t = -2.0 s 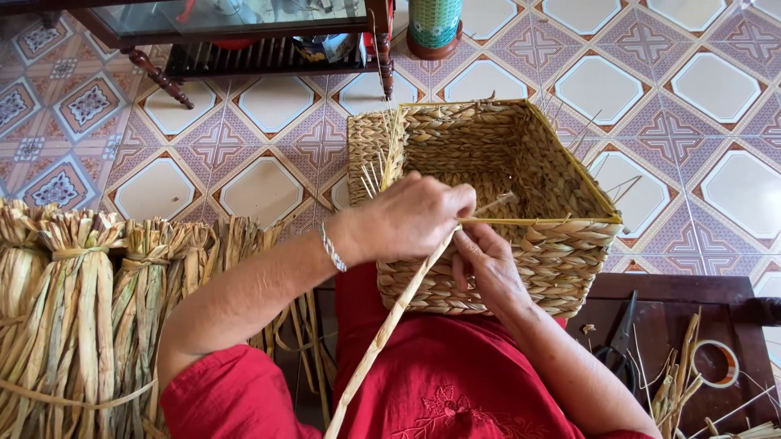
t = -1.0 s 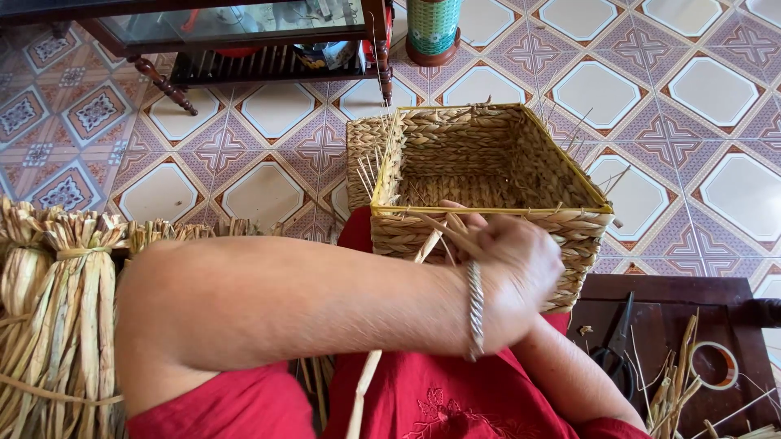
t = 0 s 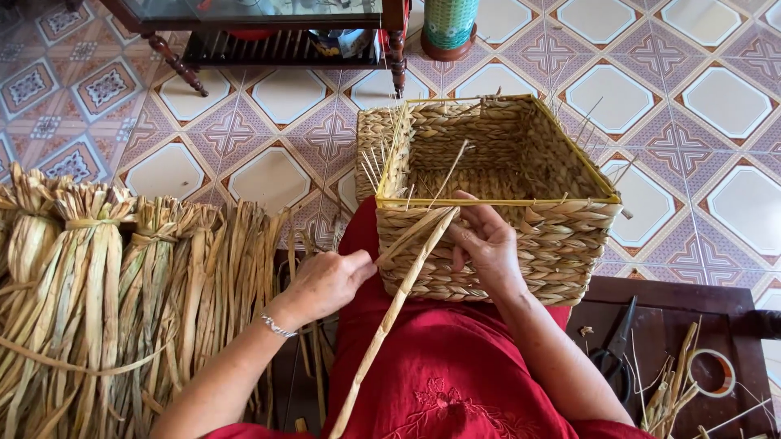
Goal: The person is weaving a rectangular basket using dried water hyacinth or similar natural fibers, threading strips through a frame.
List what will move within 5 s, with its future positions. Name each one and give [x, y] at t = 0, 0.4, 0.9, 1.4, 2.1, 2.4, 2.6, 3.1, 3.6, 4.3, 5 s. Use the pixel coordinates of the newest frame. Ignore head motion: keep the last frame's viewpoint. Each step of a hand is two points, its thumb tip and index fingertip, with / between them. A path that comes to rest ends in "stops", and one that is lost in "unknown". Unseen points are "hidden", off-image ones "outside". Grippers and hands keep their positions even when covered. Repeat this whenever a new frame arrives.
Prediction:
thick twisted fiber strand: [390, 317] [385, 316] [508, 230] [330, 229] [323, 269] [345, 241] [293, 249] [253, 249] [312, 216] [316, 246] [309, 272]
short dried fiber strand: [409, 237] [417, 220] [402, 223] [452, 243] [417, 243] [417, 233] [402, 232] [403, 238] [405, 244] [410, 243] [408, 254]
left hand: [374, 269]/[361, 278] [403, 251]/[398, 214] [435, 218]/[430, 214] [421, 238]/[418, 220] [404, 242]/[388, 234] [407, 246]/[400, 241] [385, 228]/[383, 214] [432, 212]/[425, 200] [399, 220]/[389, 196] [397, 238]/[380, 230] [396, 241]/[395, 234]
right hand: [456, 223]/[458, 192] [460, 228]/[453, 206] [462, 212]/[456, 207] [442, 230]/[433, 212] [447, 198]/[470, 184] [441, 213]/[428, 200] [427, 236]/[420, 214] [439, 216]/[438, 206] [429, 226]/[420, 211] [433, 200]/[430, 194] [422, 245]/[418, 229]

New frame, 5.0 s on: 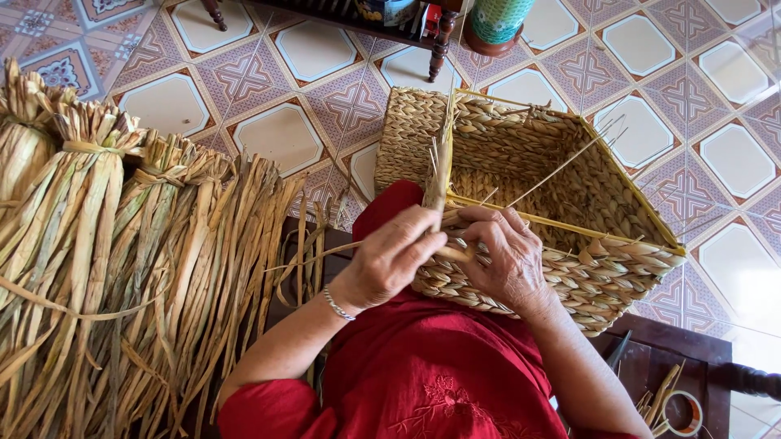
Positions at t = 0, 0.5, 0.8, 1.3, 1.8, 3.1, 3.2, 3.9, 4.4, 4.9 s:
rectangular woven basket: [544, 215] [547, 213] [545, 213] [544, 213] [542, 210] [537, 213] [538, 212] [544, 218] [564, 206] [512, 203]
thick twisted fiber strand: [342, 249] [351, 241] [416, 240] [386, 267] [402, 246] [344, 215] [348, 215] [435, 182] [609, 52] [605, 125]
short dried fiber strand: [451, 254] [459, 258] [454, 261] [447, 251] [470, 225] [424, 226] [428, 223] [433, 197] [579, 111] [662, 186]
left hand: [443, 238]/[446, 230] [434, 225]/[443, 213] [442, 203]/[451, 201] [449, 204]/[460, 205] [405, 170]/[409, 172] [411, 235]/[407, 202] [443, 269]/[430, 221] [423, 189]/[426, 168] [392, 170]/[375, 152] [386, 161]/[376, 151]
right hand: [463, 247]/[468, 231] [462, 236]/[460, 213] [467, 241]/[460, 222] [452, 241]/[461, 211] [489, 236]/[492, 231] [445, 202]/[446, 192] [444, 202]/[444, 192] [459, 201]/[467, 193] [702, 133]/[763, 152] [700, 197]/[707, 189]

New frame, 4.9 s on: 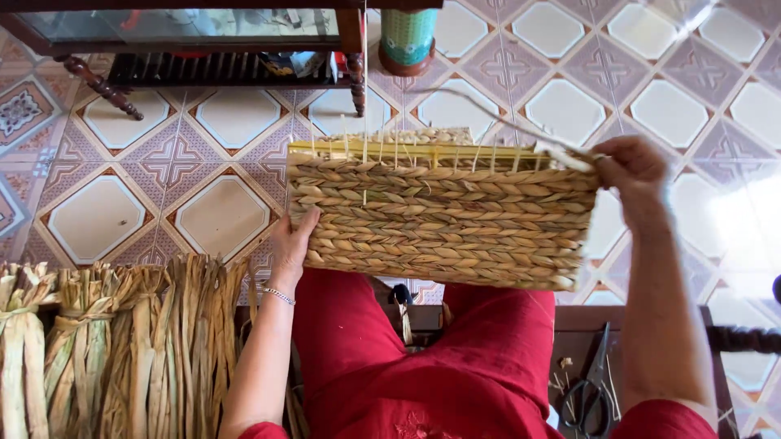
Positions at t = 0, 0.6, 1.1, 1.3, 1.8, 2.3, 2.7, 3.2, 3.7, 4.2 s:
thick twisted fiber strand: [500, 119] [488, 208] [514, 182] [506, 184] [505, 204] [509, 217] [514, 218] [525, 219] [511, 218] [504, 222]
short dried fiber strand: [567, 159] [505, 235] [508, 246] [518, 261] [527, 276] [527, 267] [556, 263] [587, 259] [572, 258] [564, 266]
long dried fiber strip: hidden hidden hidden hidden hidden hidden hidden hidden [207, 287] [284, 265]
left hand: [316, 212]/[309, 204] [345, 208]/[326, 186] [530, 220]/[531, 213] [541, 223]/[538, 216] [506, 208]/[509, 194] [485, 228]/[481, 224] [476, 229]/[477, 224] [212, 302]/[216, 298] [224, 297]/[215, 297] [280, 275]/[285, 269]
right hand: [601, 159]/[603, 150] [561, 209]/[565, 195] [567, 208]/[569, 204] [566, 210]/[567, 204] [555, 217]/[555, 205] [562, 206]/[566, 203] [558, 205]/[559, 204] [591, 206]/[586, 203] [583, 197]/[574, 191] [580, 212]/[580, 207]

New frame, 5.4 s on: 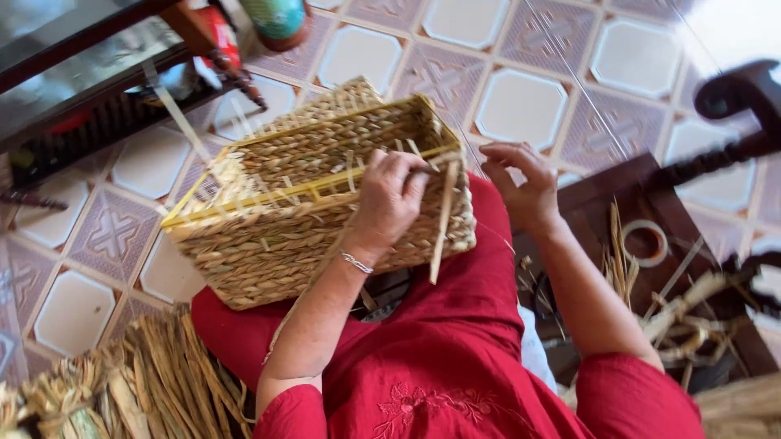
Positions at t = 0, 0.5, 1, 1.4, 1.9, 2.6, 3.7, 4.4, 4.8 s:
rectangular woven basket: [323, 205] [355, 197] [331, 209] [316, 220] [313, 219] [311, 217] [311, 215] stops
black scissors: [545, 296] [562, 275] [569, 259] [534, 270] [469, 240] [552, 237] [537, 309] stops
thick twisted fiber strand: hidden hidden hidden [335, 226] [335, 226] [335, 226] [374, 206] [344, 228] [343, 238]
short dried fiber strand: [443, 223] [443, 223] [443, 223] [443, 223] [443, 223] [443, 223] [441, 241] [439, 241] [405, 235]
long dried fiber strip: [317, 274] [434, 163] [385, 245] [396, 251] [406, 265] [355, 257] [291, 228] [306, 205] [307, 209]
left hand: [425, 172]/[423, 168] [438, 175]/[446, 156] [421, 179]/[423, 163] [424, 178]/[424, 166] [433, 187]/[439, 183] [371, 165]/[376, 172] [390, 245]/[387, 230] [429, 183]/[433, 175] [436, 217]/[426, 192]
right hand: [487, 165]/[486, 150] [564, 307]/[573, 300] [566, 285]/[589, 268] [520, 274]/[535, 233] [461, 274]/[480, 219] [536, 252]/[561, 232] [436, 172]/[431, 149] [444, 173]/[448, 169] [439, 158]/[434, 148]

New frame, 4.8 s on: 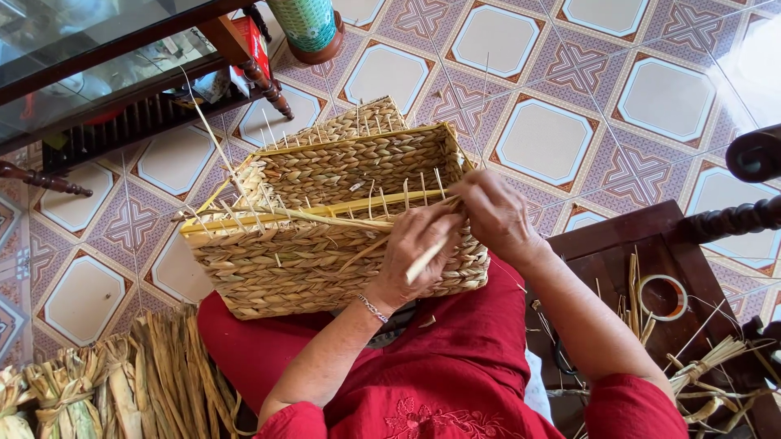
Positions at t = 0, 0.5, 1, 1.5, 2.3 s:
thick twisted fiber strand: [366, 252] [375, 254] [384, 255] [394, 257] [420, 215]
short dried fiber strand: [427, 256] [432, 193] [419, 212] [423, 221] [428, 237]
long dried fiber strip: [336, 221] [328, 221] [328, 225] [384, 312] [410, 251]
left hand: [461, 243]/[454, 217] [444, 200]/[441, 197] [434, 250]/[418, 222] [382, 336]/[363, 325] [395, 226]/[398, 219]
right hand: [470, 185]/[465, 175] [464, 205]/[458, 192] [460, 215]/[445, 202] [449, 205]/[452, 202] [447, 189]/[457, 170]

